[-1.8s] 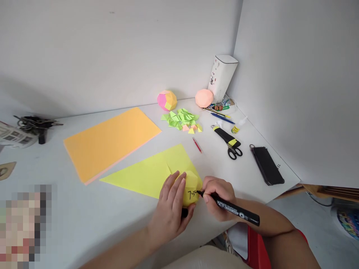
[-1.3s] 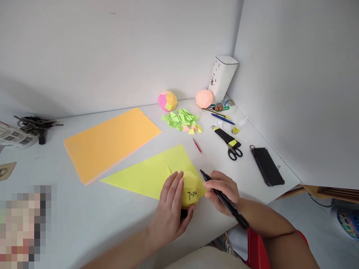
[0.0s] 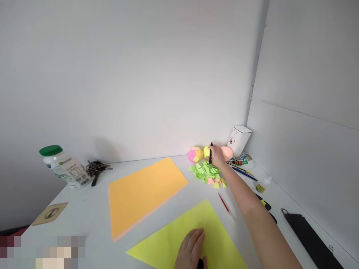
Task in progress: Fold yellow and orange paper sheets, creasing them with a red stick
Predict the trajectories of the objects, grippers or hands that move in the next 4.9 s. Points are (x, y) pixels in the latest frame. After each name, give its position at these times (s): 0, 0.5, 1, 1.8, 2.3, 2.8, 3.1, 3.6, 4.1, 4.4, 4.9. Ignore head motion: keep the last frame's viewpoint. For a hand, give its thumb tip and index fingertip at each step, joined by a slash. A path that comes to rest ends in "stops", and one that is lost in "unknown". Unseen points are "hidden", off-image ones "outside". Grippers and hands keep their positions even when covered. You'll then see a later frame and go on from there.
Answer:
black marker: (211, 153) (208, 155) (191, 157) (222, 253) outside (245, 252) (238, 190) stops
black marker cap: (200, 264) (201, 265) (202, 268) (192, 263) (207, 262) (224, 260) (232, 181) stops
left hand: (199, 253)/(205, 231) (200, 254)/(205, 234) (201, 257)/(207, 238) (194, 255)/(197, 228) outside outside/(204, 243) (197, 265)/(193, 227) outside/(187, 239) outside/(188, 239) stops
right hand: (208, 156)/(208, 148) (208, 157)/(205, 150) (193, 159)/(187, 154) (209, 250)/(207, 259) outside (231, 239)/(222, 249) (238, 187)/(233, 189) (221, 202)/(217, 193) (223, 202)/(219, 198) (221, 203)/(217, 202) (224, 189)/(223, 183)

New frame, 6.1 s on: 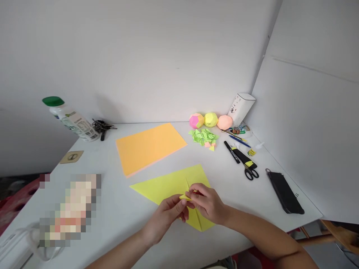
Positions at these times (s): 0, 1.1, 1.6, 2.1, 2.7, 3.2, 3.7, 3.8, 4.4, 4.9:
thin red stick: hidden hidden hidden (200, 182) (206, 172) (204, 175) (205, 181) (204, 181) (209, 183) (206, 189)
small folded yellow paper piece: (185, 197) (186, 205) (186, 206) (188, 198) (196, 185) (197, 188) (198, 184) (198, 183) (197, 179) (193, 181)
large folded yellow paper sheet: (177, 190) (177, 190) (177, 190) (177, 190) (180, 203) (177, 208) (177, 203) (177, 202) (177, 195) (175, 190)
left hand: (188, 198)/(193, 208) (186, 195)/(187, 209) (185, 194)/(185, 210) (179, 191)/(180, 205) (184, 212)/(185, 193) (196, 210)/(198, 191) (193, 208)/(198, 190) (193, 208)/(198, 190) (191, 209)/(197, 189) (195, 209)/(193, 187)
right hand: (192, 200)/(183, 196) (196, 206)/(185, 200) (194, 205)/(196, 208) (200, 189)/(201, 194) (204, 178)/(205, 184) (202, 181)/(202, 185) (203, 183)/(197, 181) (205, 182)/(197, 180) (201, 178)/(195, 178) (198, 186)/(196, 187)

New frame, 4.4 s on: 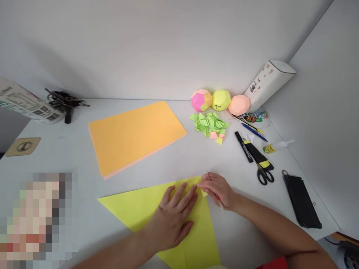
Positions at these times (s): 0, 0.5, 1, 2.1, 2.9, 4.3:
thin red stick: (215, 192) (209, 194) (209, 192) (208, 189) (208, 206) (210, 208)
small folded yellow paper piece: (200, 188) (194, 187) (194, 187) (194, 184) (193, 198) (194, 197)
large folded yellow paper sheet: (171, 218) (169, 212) hidden (169, 210) (167, 239) (163, 224)
right hand: (205, 188)/(197, 187) (201, 194)/(198, 195) (202, 193)/(198, 193) (202, 191)/(197, 188) (201, 206)/(197, 202) (203, 210)/(197, 205)

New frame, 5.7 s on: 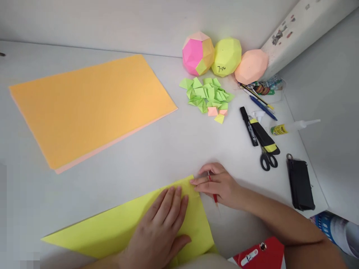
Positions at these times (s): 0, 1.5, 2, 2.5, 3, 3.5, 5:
left hand: (194, 238)/(189, 200) (194, 251)/(190, 201) (194, 247)/(191, 200) (195, 246)/(190, 198) (194, 244)/(192, 197) stops
right hand: (200, 186)/(195, 190) (199, 188)/(199, 193) (198, 193)/(199, 192) (198, 192)/(199, 192) (198, 190)/(198, 191) stops

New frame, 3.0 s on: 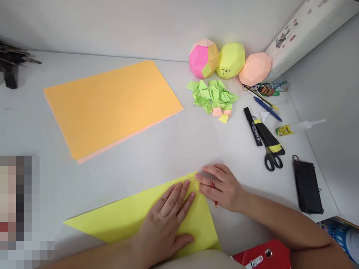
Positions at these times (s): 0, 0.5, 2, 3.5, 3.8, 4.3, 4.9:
thin red stick: (214, 192) (214, 192) (216, 190) (216, 191) (216, 190) (216, 193) (193, 183)
small folded yellow paper piece: (193, 184) (193, 184) (192, 184) (190, 184) (191, 184) (191, 185) (181, 183)
left hand: (197, 238)/(196, 193) (197, 238)/(198, 193) (196, 236)/(190, 194) (198, 255)/(185, 197) (197, 255)/(186, 197) (195, 244)/(188, 193) (196, 242)/(188, 192)
right hand: (202, 186)/(201, 187) (202, 186)/(201, 188) (201, 185)/(203, 188) (204, 183)/(201, 188) (204, 184)/(200, 189) (202, 186)/(199, 188) (168, 179)/(166, 183)

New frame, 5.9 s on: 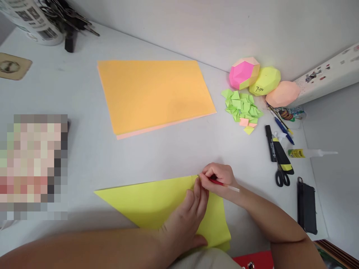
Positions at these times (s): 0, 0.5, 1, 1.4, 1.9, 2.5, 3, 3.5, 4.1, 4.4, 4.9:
thin red stick: (221, 184) (220, 184) (220, 185) (221, 185) (221, 184) (221, 183) (245, 141) hidden hidden hidden hidden
small folded yellow paper piece: (193, 182) (193, 182) (192, 182) (193, 182) (193, 182) (193, 182) (208, 177) (209, 161) (207, 154) (206, 146) (205, 143)
large folded yellow paper sheet: (172, 206) (172, 206) (172, 206) (172, 206) (172, 206) (172, 206) (180, 204) (184, 180) (186, 173) (186, 164) (183, 160)
left hand: (206, 239)/(207, 189) (207, 240)/(207, 190) (206, 239)/(207, 190) (206, 239)/(207, 190) (207, 240)/(207, 190) (206, 240)/(206, 190) (207, 231)/(205, 185) (205, 201)/(206, 165) (197, 177)/(194, 158) (195, 191)/(194, 159) (193, 187)/(193, 155)
right hand: (202, 175)/(209, 182) (202, 176)/(208, 182) (202, 176)/(209, 183) (202, 176)/(209, 183) (202, 176)/(209, 183) (202, 174)/(210, 181) (245, 143)/(234, 144) (213, 176)/(208, 166) (214, 169)/(210, 163) (217, 156)/(211, 159) (221, 157)/(217, 164)

